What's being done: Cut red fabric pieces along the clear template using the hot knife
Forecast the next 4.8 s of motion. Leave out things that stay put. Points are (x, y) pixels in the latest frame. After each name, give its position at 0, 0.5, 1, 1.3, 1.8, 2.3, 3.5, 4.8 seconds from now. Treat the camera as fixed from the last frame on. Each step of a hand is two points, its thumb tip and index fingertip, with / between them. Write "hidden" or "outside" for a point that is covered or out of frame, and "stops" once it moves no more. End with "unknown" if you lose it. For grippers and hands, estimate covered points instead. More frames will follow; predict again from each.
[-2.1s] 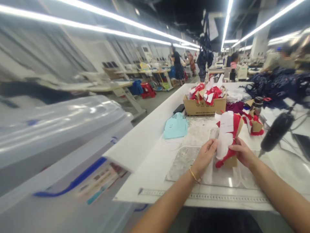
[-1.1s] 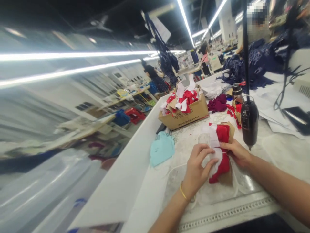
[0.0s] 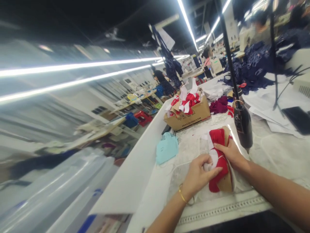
stack of red fabric pieces: (217, 159) (216, 148) (217, 148) (219, 151) (222, 154) (216, 150) (207, 159) (166, 182)
brown cardboard pattern: (227, 165) (227, 136) (223, 155) (231, 158) (233, 164) (223, 157) (221, 160) hidden
left hand: (220, 167)/(207, 168) (220, 170)/(220, 177) (185, 179)/(185, 188) (161, 155)/(162, 161) (174, 134)/(173, 134) (216, 155)/(213, 143) (206, 167)/(210, 150) (156, 190)/(170, 170)
right hand: (214, 143)/(216, 137) (211, 141)/(216, 137) (216, 131)/(217, 127) (214, 136)/(212, 134) (215, 139)/(215, 137) (214, 136)/(216, 140) (203, 155)/(210, 146) unknown

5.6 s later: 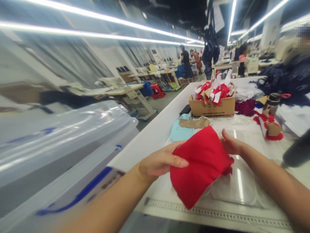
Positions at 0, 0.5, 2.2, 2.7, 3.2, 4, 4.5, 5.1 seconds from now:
stack of red fabric pieces: (201, 164) (243, 137) (252, 140) (253, 135) (257, 135) stops
stack of red fabric pieces: (269, 126) (269, 126) hidden (250, 108) (218, 161) (273, 215) (226, 181) (219, 185)
brown cardboard pattern: (273, 129) (273, 129) hidden (253, 93) (221, 133) (247, 200) (211, 147) (203, 151)
left hand: (188, 165)/(202, 151) (230, 134)/(229, 128) unknown
right hand: (216, 128)/(208, 149) (256, 140)/(256, 141) (263, 152)/(266, 143) (274, 142)/(276, 141) (258, 147)/(254, 140) (266, 151)/(261, 148) (239, 172)/(234, 178) (227, 183)/(230, 189)

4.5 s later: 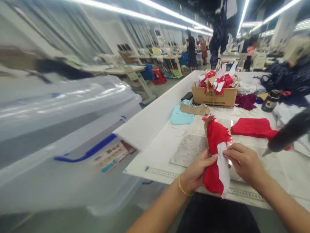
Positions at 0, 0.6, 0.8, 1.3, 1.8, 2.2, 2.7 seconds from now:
stack of red fabric pieces: (217, 156) (209, 159) (197, 147) (167, 134) (184, 146) (223, 136) (229, 139)
brown cardboard pattern: (207, 126) (200, 128) (181, 123) (142, 115) (174, 117) (217, 125) (230, 134)
left hand: (220, 155)/(221, 146) (215, 147)/(215, 145) (205, 134)/(205, 136) (172, 132)/(175, 127) (195, 142)/(189, 135) (210, 147)/(211, 133) (206, 145)/(212, 132)
right hand: (229, 151)/(225, 156) (218, 159)/(220, 163) (219, 162)/(221, 166) (226, 153)/(225, 154) (218, 130)/(218, 123) (233, 141)/(224, 142) (230, 139)/(232, 128)

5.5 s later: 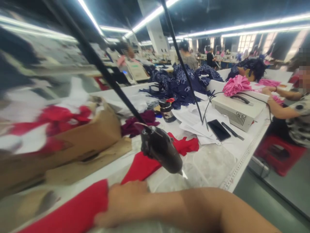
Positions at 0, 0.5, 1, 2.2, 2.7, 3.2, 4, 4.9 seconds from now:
single red fabric piece: hidden hidden hidden hidden (164, 149) (157, 152) (136, 227) outside

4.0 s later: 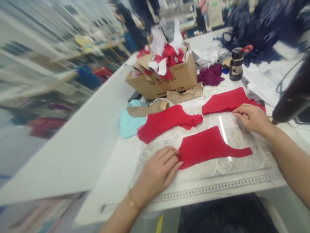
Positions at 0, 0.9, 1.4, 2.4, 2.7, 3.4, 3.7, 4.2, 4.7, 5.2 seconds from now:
single red fabric piece: (208, 146) (195, 149) (199, 144) (199, 150) (193, 156) (193, 156) (193, 156) (193, 156) (193, 156) hidden
single red fabric piece: hidden hidden hidden hidden hidden hidden (158, 126) (196, 144) (199, 149) (199, 150)
left hand: (180, 162)/(182, 160) (212, 179)/(207, 152) (212, 171)/(211, 149) (183, 176)/(192, 164) (186, 137)/(194, 133) (194, 120)/(192, 123) (194, 121)/(194, 123) (170, 145)/(173, 145) (177, 155)/(182, 156) (174, 157)/(179, 157)
right hand: (235, 114)/(232, 115) (228, 148)/(221, 122) (231, 146)/(221, 122) (220, 153)/(215, 137) (218, 136)/(218, 131) (208, 124)/(205, 122) (198, 124)/(199, 120) (231, 140)/(230, 142) (245, 146)/(243, 146) (248, 150)/(246, 151)

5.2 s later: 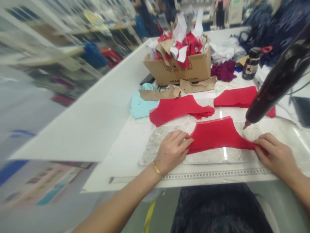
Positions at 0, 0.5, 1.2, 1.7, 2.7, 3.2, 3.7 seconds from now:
single red fabric piece: (216, 135) (218, 135) (217, 133) (220, 132) (224, 130) stops
left hand: (189, 141)/(192, 141) (190, 143)/(192, 143) (233, 163)/(234, 146) (241, 164)/(241, 147) (248, 167)/(250, 152) (243, 161)/(250, 151) unknown
right hand: (258, 143)/(255, 144) (262, 142)/(256, 143) (265, 143)/(267, 145) (263, 144)/(263, 148) outside unknown

